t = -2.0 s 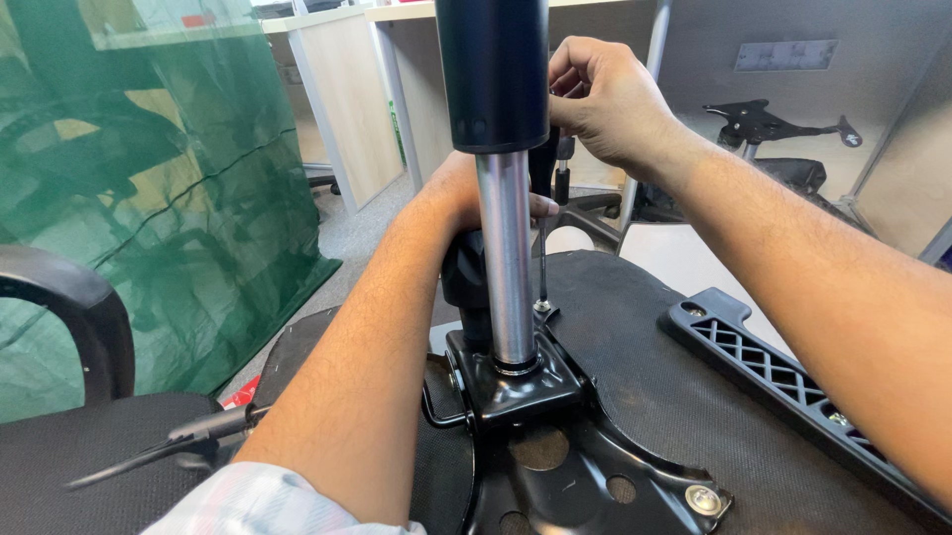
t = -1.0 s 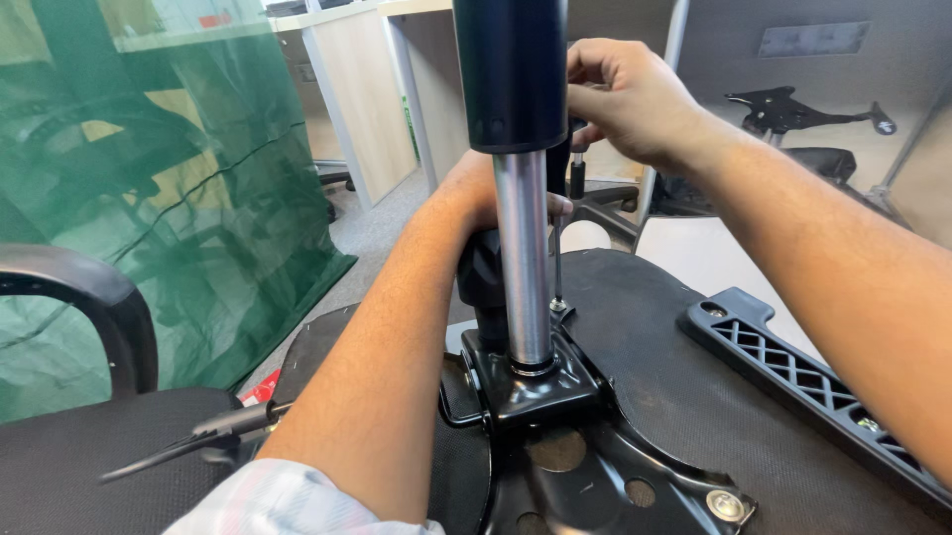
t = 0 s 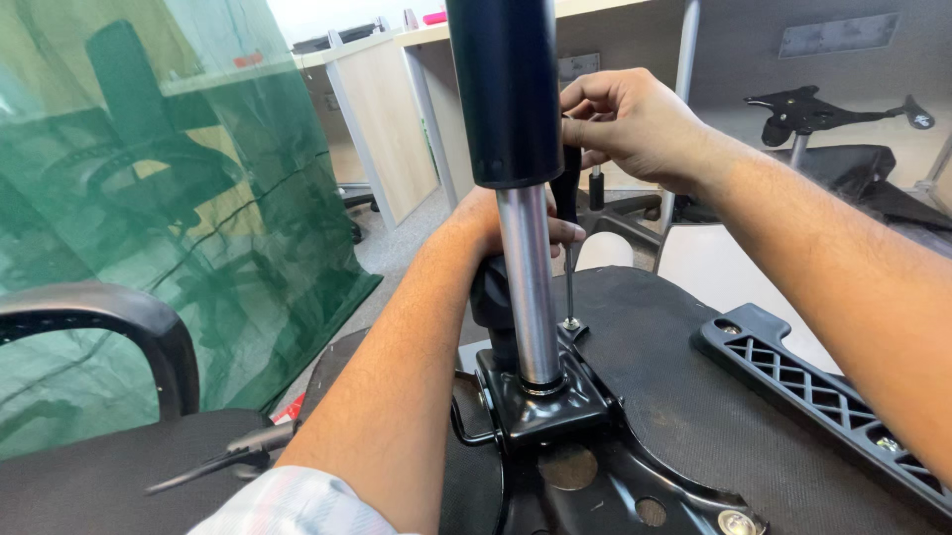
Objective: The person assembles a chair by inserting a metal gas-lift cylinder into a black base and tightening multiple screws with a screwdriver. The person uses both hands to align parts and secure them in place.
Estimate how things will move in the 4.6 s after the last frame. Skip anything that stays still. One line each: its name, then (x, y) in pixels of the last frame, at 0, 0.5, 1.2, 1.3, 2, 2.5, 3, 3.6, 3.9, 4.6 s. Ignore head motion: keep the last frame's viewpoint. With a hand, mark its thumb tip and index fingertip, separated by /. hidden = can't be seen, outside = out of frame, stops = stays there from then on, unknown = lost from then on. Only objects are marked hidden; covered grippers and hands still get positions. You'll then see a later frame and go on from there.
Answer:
left hand: (581, 241)/(553, 235) (578, 258)/(566, 239) (584, 250)/(554, 234) (586, 250)/(559, 220) (584, 249)/(562, 190) (590, 251)/(595, 172) (586, 247)/(560, 181) (583, 245)/(564, 180) (586, 246)/(577, 172) (581, 245)/(549, 235)
right hand: (553, 128)/(551, 126) (567, 135)/(555, 129) (558, 134)/(549, 130) (558, 135)/(546, 131) (556, 135)/(546, 133) (545, 145)/(548, 133) (549, 129)/(537, 145) (546, 137)/(544, 142) (546, 144)/(551, 132) (549, 145)/(553, 132)

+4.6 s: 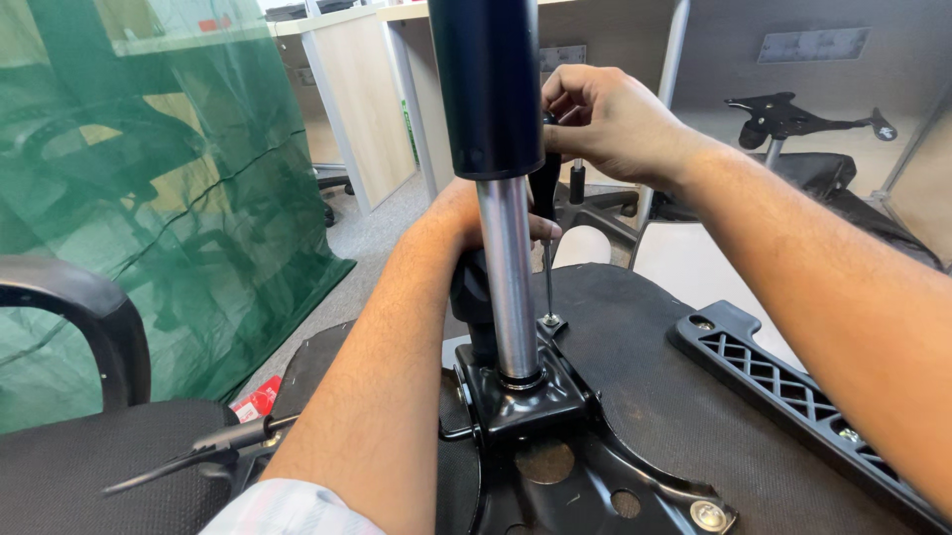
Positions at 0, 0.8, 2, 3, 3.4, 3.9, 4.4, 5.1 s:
left hand: (559, 240)/(527, 228) (557, 242)/(528, 227) (554, 245)/(531, 203) (560, 242)/(533, 237) (564, 240)/(535, 234) (563, 238)/(535, 220) (562, 237)/(537, 214) (560, 239)/(534, 224)
right hand: (530, 135)/(535, 123) (539, 126)/(526, 112) (536, 133)/(547, 121) (539, 122)/(539, 120) (538, 136)/(521, 127) (541, 126)/(530, 111) (554, 120)/(531, 110) (551, 124)/(523, 118)

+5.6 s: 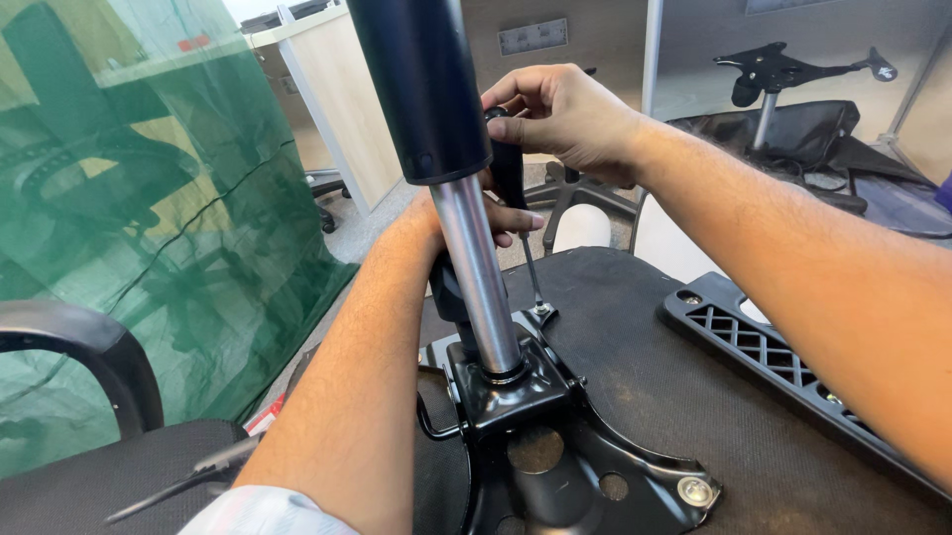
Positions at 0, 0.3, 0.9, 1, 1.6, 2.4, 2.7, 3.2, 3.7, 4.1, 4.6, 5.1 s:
left hand: (544, 226)/(515, 206) (539, 228)/(508, 214) (539, 223)/(510, 211) (536, 225)/(508, 211) (538, 227)/(511, 205) (540, 225)/(506, 193) (537, 228)/(506, 199) (535, 228)/(505, 206) (540, 226)/(502, 191) (537, 229)/(506, 195) (538, 225)/(505, 172) (535, 229)/(507, 193)
right hand: (489, 134)/(480, 118) (490, 132)/(488, 117) (488, 131)/(499, 116) (492, 120)/(489, 111) (488, 127)/(497, 116) (487, 132)/(496, 118) (495, 116)/(479, 111) (490, 129)/(490, 112) (484, 135)/(497, 119) (503, 116)/(488, 112) (490, 122)/(491, 115) (490, 123)/(486, 119)

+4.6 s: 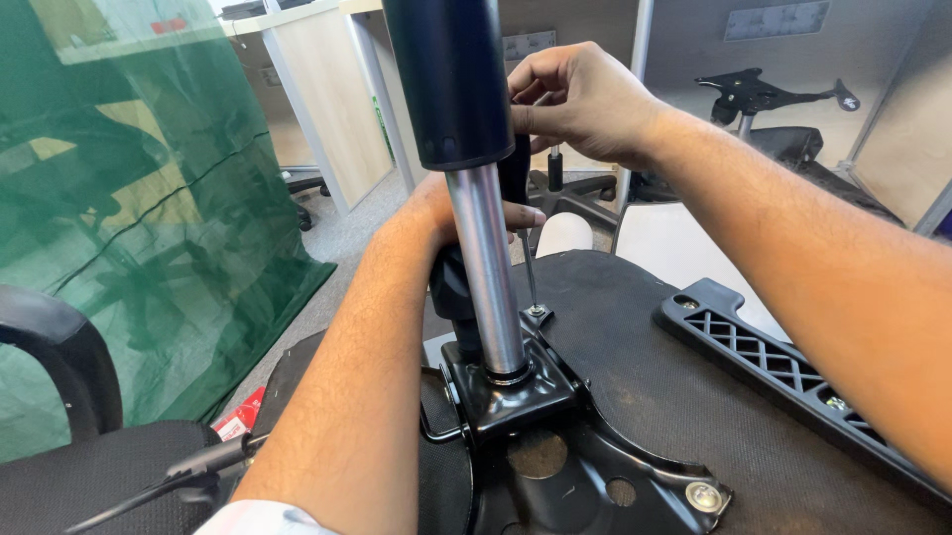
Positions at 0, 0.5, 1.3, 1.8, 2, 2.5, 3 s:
left hand: (540, 228)/(506, 173) (536, 231)/(507, 195) (540, 231)/(511, 196) (533, 226)/(509, 209) stops

